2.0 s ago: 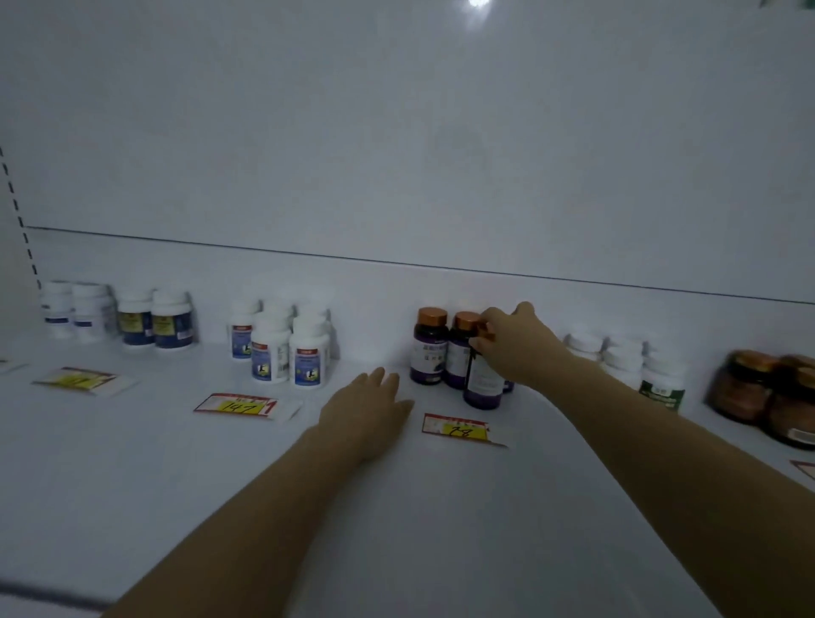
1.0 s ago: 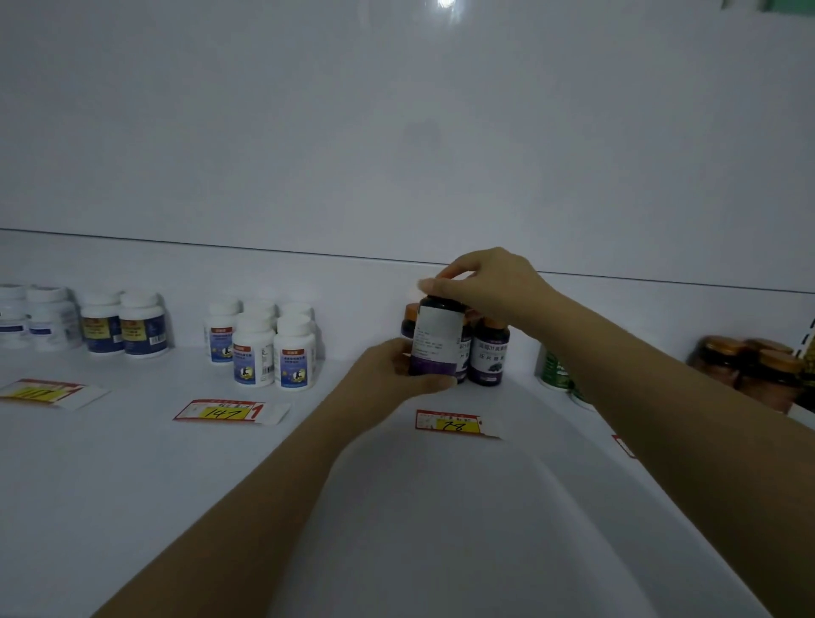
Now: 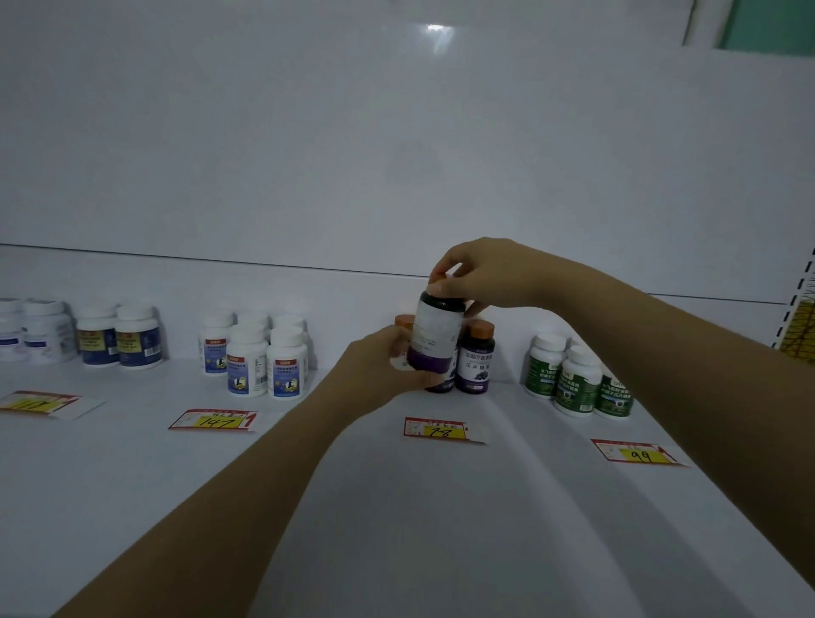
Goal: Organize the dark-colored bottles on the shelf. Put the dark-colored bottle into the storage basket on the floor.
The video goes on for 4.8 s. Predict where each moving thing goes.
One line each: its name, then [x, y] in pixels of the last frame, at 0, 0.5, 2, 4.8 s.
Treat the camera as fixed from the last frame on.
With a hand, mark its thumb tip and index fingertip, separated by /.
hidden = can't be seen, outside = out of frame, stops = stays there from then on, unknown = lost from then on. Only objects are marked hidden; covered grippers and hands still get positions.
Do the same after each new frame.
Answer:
dark bottle with orange cap: [437, 327] [467, 349] hidden outside
left hand: [441, 373]/[425, 335] [389, 405]/[356, 377] unknown
right hand: [427, 283]/[429, 279] [444, 303]/[459, 298] unknown

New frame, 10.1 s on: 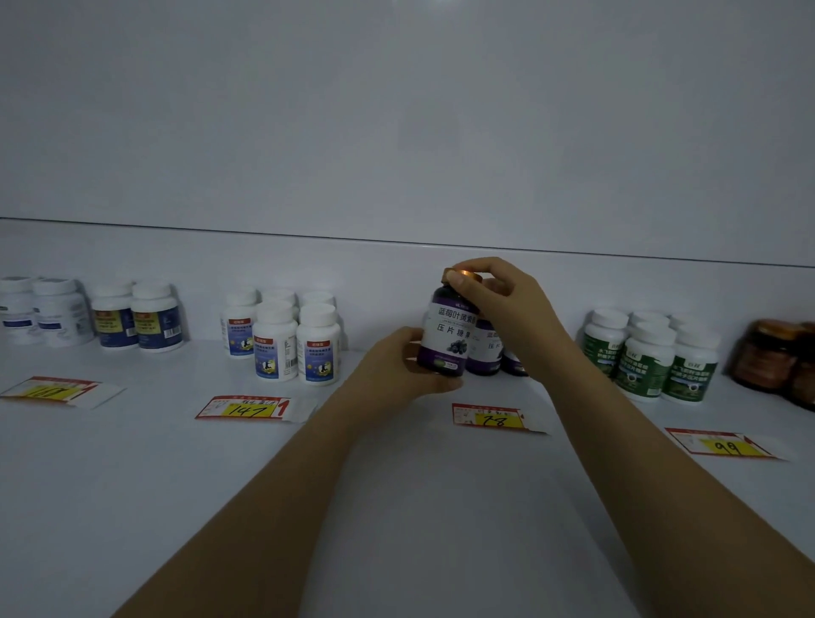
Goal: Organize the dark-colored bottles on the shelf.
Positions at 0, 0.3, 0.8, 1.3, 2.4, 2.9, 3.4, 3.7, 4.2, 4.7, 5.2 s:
dark bottle with orange cap: [450, 325] [438, 320] [440, 315] [444, 313] [451, 330] [431, 305] [404, 292] [439, 345] [427, 341] [428, 324] [430, 320]
left hand: [466, 379]/[446, 337] [461, 364]/[424, 320] [465, 368]/[445, 328] [470, 369]/[433, 325] [467, 386]/[463, 353] [445, 347]/[429, 311] [431, 333]/[415, 296] [452, 316]/[449, 362] [449, 371]/[438, 351] [446, 397]/[410, 347] [436, 396]/[414, 363]
right hand: [455, 269]/[452, 266] [450, 266]/[446, 262] [458, 268]/[441, 260] [461, 259]/[447, 263] [450, 273]/[443, 281] [425, 288]/[431, 251] [396, 310]/[404, 245] [433, 289]/[445, 314] [431, 313]/[436, 300] [426, 300]/[435, 287] [440, 301]/[446, 274]

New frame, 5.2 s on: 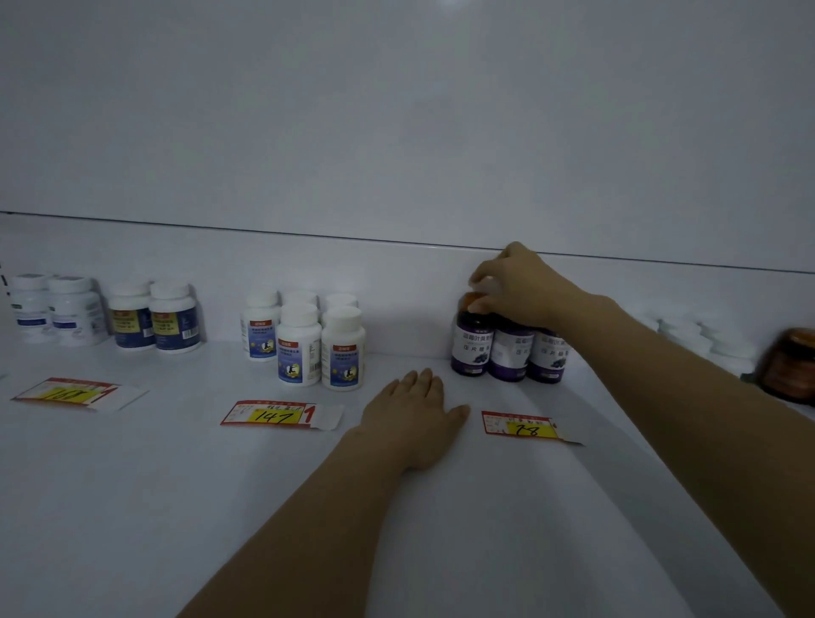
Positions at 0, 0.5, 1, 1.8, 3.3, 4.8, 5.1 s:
dark bottle with orange cap: [509, 349] [518, 335] [503, 338] [518, 342] [553, 331] [563, 331] [553, 369]
left hand: [464, 403]/[438, 368] [466, 402]/[440, 368] [502, 394]/[472, 347] [505, 397]/[496, 351] [519, 390]/[505, 343] [509, 356]/[487, 314] [505, 321]/[504, 358]
right hand: [468, 305]/[472, 277] [508, 302]/[505, 293] [467, 276]/[471, 278] [508, 264]/[488, 272] [527, 265]/[503, 260] [485, 284]/[479, 253] [486, 297]/[482, 329]

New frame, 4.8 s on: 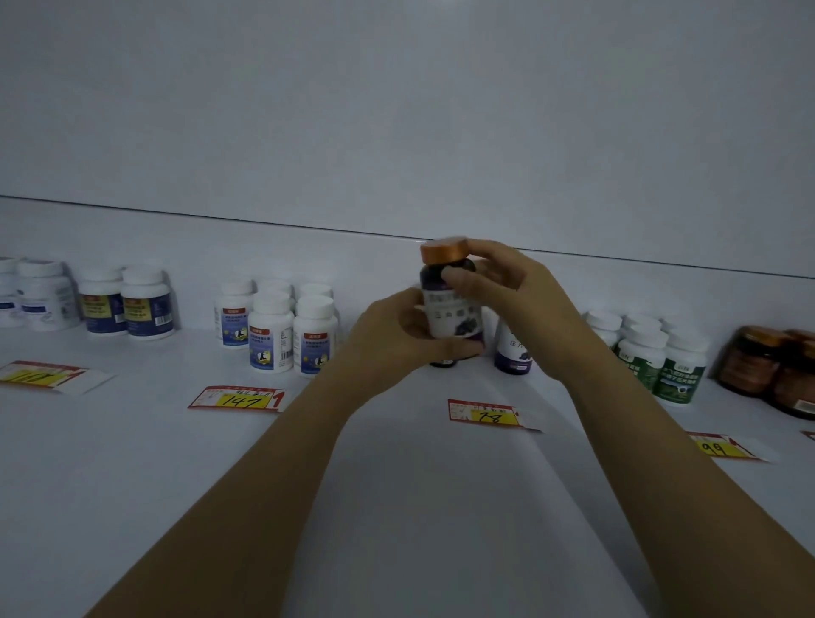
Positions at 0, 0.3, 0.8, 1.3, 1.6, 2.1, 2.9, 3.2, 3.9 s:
dark bottle with orange cap: [451, 298] [466, 341] [455, 310] [464, 333] [467, 307] [464, 322] [476, 332] stops
dark bottle with orange cap: [513, 349] [513, 349] [513, 349] [513, 349] [513, 349] [513, 349] [520, 331] [492, 312] [459, 336]
left hand: [470, 344]/[453, 305] [466, 310]/[467, 347] [464, 341]/[453, 327] [464, 392]/[454, 340] [447, 383]/[424, 343] [429, 388]/[410, 356] [428, 389]/[411, 357] [467, 390]/[439, 338] [460, 382]/[439, 354]
right hand: [446, 274]/[442, 245] [451, 288]/[449, 320] [466, 278]/[461, 268] [465, 291]/[468, 275] [478, 280]/[478, 263] [481, 303]/[476, 296] [535, 303]/[521, 288] [492, 269]/[485, 257] [470, 279]/[470, 281]

